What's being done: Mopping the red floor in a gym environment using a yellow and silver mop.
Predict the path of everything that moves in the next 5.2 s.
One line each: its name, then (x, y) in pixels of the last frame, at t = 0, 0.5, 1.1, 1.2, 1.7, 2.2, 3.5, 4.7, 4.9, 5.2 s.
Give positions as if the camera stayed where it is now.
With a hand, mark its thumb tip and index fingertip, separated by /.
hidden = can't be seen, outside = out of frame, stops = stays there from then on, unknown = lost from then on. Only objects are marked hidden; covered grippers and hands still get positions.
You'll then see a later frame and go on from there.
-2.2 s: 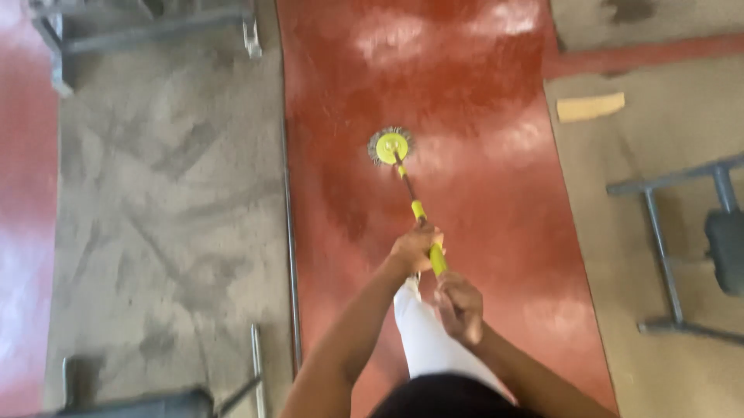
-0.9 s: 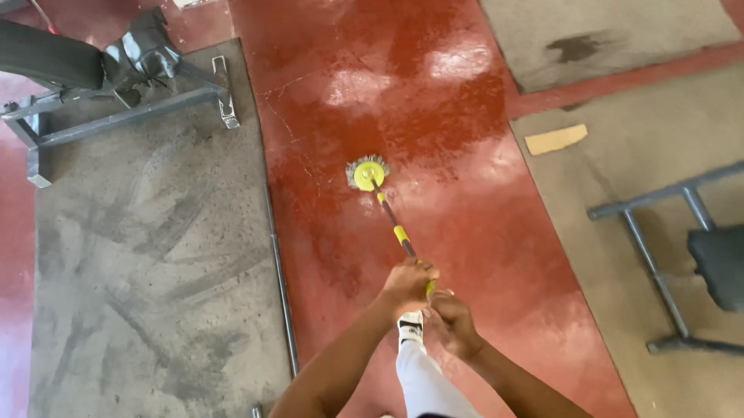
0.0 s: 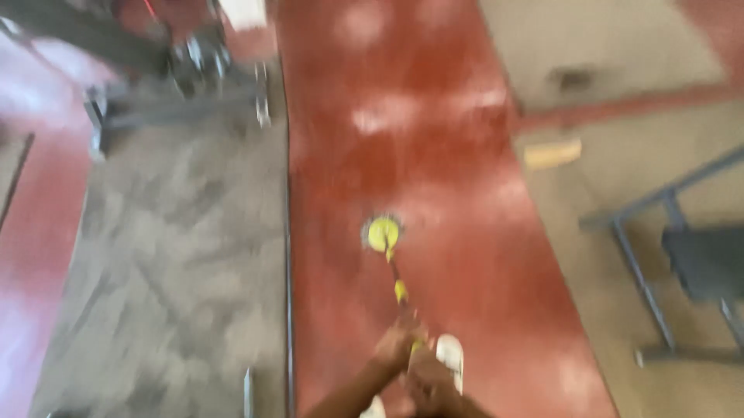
yellow and silver mop: (400, 290) (383, 235) (365, 213) (357, 196) (349, 185) (373, 259) (389, 201) (432, 221) (412, 201) (393, 177)
left hand: (427, 331)/(425, 333) (401, 278)/(401, 268) (389, 244)/(388, 243) (372, 216)/(381, 221) (369, 230)/(369, 219) (412, 308)/(404, 302) (422, 248)/(416, 242) (448, 254)/(452, 246) (424, 242)/(429, 237) (404, 215)/(406, 212)
right hand: (407, 365)/(416, 373) (383, 288)/(396, 295) (365, 256)/(373, 267) (355, 240)/(364, 250) (347, 236)/(353, 243) (380, 327)/(390, 340) (413, 248)/(413, 256) (441, 283)/(447, 287) (407, 274)/(405, 273) (390, 229)/(398, 235)

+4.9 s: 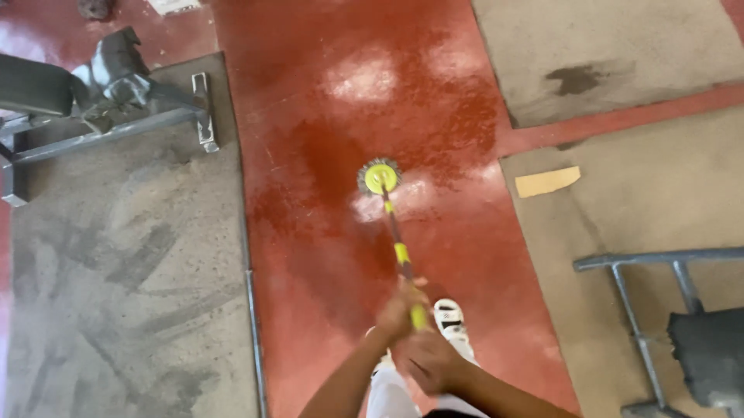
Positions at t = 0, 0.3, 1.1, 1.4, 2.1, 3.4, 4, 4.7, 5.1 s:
yellow and silver mop: (401, 252) (377, 223) (387, 208) (382, 196) (376, 170) (393, 203) (383, 169) (404, 181) (401, 164)
left hand: (417, 292)/(420, 281) (392, 256)/(394, 251) (427, 270)/(415, 256) (421, 246)/(405, 246) (406, 207)/(400, 212) (424, 247)/(417, 249) (415, 211)/(410, 211) (437, 221)/(429, 227) (424, 200)/(416, 201)
right hand: (404, 357)/(401, 356) (380, 301)/(389, 307) (411, 295)/(413, 303) (410, 298)/(415, 299) (404, 247)/(407, 252) (424, 307)/(427, 308) (419, 248)/(412, 243) (432, 281)/(437, 282) (422, 238)/(424, 239)

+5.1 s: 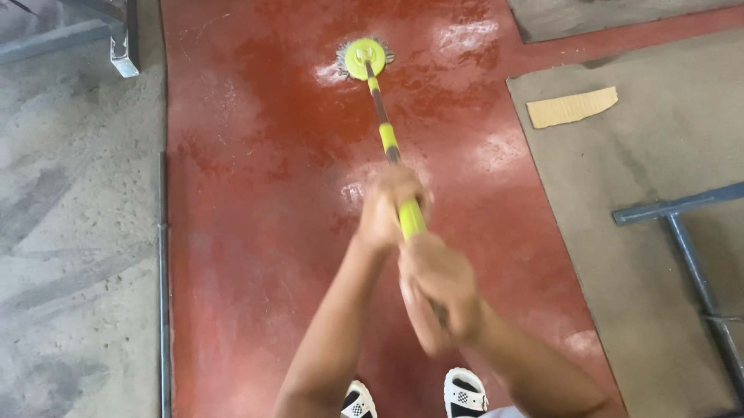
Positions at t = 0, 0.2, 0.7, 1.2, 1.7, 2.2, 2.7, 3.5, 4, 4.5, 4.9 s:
yellow and silver mop: (387, 136) (393, 160) (385, 163) (394, 163) (403, 202) (454, 310) (445, 124) (469, 45) outside (457, 54) (486, 129)
left hand: (426, 199)/(414, 201) (436, 233)/(422, 236) (433, 236)/(419, 237) (429, 248)/(417, 250) (444, 346)/(440, 297) outside (449, 182)/(448, 184) (506, 140)/(490, 143) (500, 71)/(494, 49) (495, 107)/(489, 96) (518, 241)/(519, 208)
right hand: (410, 278)/(413, 281) (415, 344)/(425, 352) (408, 349)/(419, 354) (388, 366)/(408, 373) (404, 403)/outside outside (425, 217)/(447, 232) (461, 158)/(473, 157) (496, 23)/(507, 22) (508, 108)/(494, 106) (559, 231)/(553, 221)

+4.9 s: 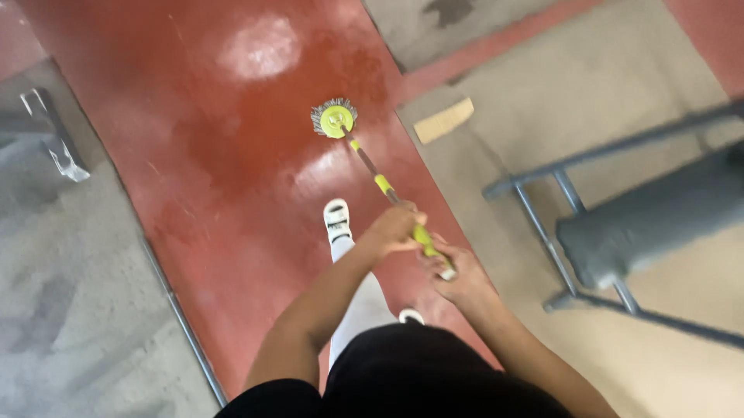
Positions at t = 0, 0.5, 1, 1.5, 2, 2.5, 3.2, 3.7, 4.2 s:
yellow and silver mop: (382, 183) (412, 232) (371, 158) (346, 98) (382, 173) (439, 301) (427, 323) (420, 289) (456, 332)
left hand: (419, 249)/(414, 230) (454, 290)/(446, 281) (397, 185)/(399, 174) (373, 131)/(381, 121) (425, 225)/(416, 231) (512, 351)/(491, 351) (467, 336)/(448, 349) (469, 314)/(452, 322) (522, 362)/(496, 374)
right hand: (436, 243)/(433, 235) (461, 291)/(455, 285) (401, 204)/(403, 201) (375, 141)/(370, 141) (418, 238)/(413, 236) (511, 378)/(498, 377) outside (459, 377)/(460, 374) outside

